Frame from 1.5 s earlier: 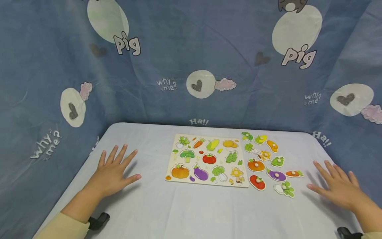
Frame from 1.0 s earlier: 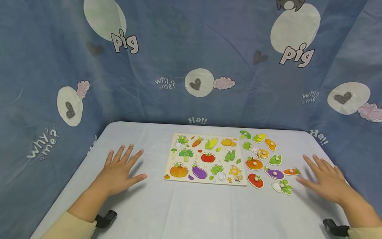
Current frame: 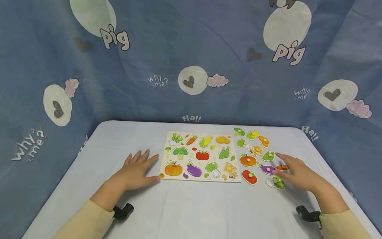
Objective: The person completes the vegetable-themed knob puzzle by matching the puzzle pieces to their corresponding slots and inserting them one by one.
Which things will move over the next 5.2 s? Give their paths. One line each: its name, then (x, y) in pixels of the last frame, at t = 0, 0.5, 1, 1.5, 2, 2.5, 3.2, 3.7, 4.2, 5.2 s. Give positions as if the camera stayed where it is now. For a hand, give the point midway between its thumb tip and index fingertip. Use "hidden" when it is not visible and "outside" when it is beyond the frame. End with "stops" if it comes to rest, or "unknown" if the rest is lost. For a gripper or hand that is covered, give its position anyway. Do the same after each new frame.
purple eggplant puzzle piece: (268, 169) (268, 169) (268, 169) (267, 170) (267, 170) (266, 169) (266, 165) (251, 163) (234, 162) (199, 166)
right hand: (268, 163) (263, 167) (260, 168) (260, 170) (260, 171) (261, 171) (259, 167) (245, 165) (228, 163) (193, 166)

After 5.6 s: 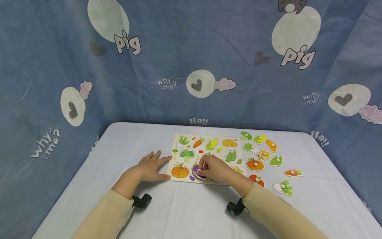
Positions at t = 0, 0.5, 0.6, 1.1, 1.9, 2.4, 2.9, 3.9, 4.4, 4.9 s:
right hand: (193, 171) (192, 172) (193, 172) (193, 172) (195, 167) (212, 160) (235, 160) (248, 165) stops

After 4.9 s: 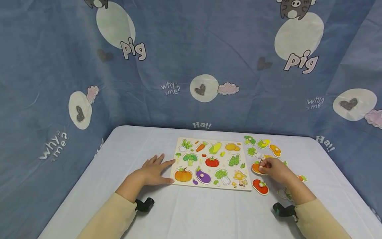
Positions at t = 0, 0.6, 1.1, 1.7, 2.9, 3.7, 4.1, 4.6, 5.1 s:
orange pumpkin puzzle piece: (259, 168) (254, 167) (242, 167) (221, 170) (186, 175) (182, 175) stops
right hand: (253, 169) (247, 168) (236, 167) (215, 170) (181, 175) (176, 175) (177, 175) (182, 170) (198, 167)

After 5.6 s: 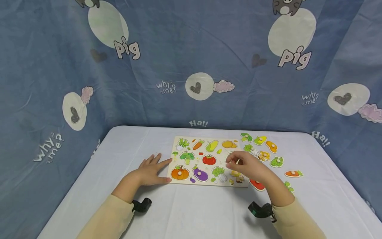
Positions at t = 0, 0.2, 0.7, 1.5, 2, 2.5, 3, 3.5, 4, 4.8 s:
red tomato puzzle piece: (257, 184) (257, 184) (257, 184) (257, 183) (257, 183) (257, 183) (257, 178) (243, 169) (225, 159) (208, 159)
right hand: (220, 164) (229, 167) (247, 175) (250, 181) (250, 182) (250, 182) (250, 178) (237, 168) (219, 160) (203, 158)

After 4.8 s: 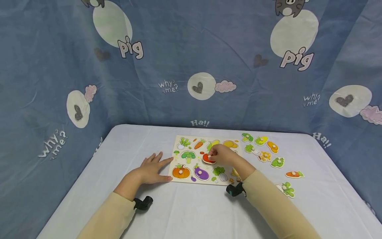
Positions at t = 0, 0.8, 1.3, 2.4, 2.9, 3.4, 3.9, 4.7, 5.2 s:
white radish puzzle piece with green leaves: (286, 189) (286, 189) (286, 189) (286, 189) (286, 189) (286, 189) (286, 189) (282, 190) (279, 185)
right hand: (204, 158) (204, 159) (203, 158) (238, 162) (254, 173) (270, 181) (277, 187) (276, 189) (272, 183)

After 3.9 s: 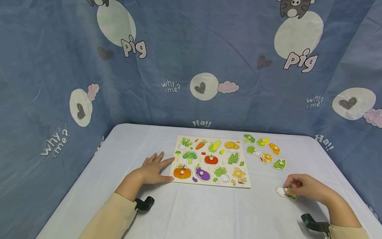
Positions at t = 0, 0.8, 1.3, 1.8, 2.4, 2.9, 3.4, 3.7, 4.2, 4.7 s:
white radish puzzle piece with green leaves: (286, 192) (286, 192) (283, 186) (267, 173) (235, 154) (211, 144) (193, 142) (186, 144) stops
right hand: (279, 189) (278, 191) (274, 184) (258, 173) (228, 153) (203, 143) (186, 141) (181, 142) (179, 143) (178, 143)

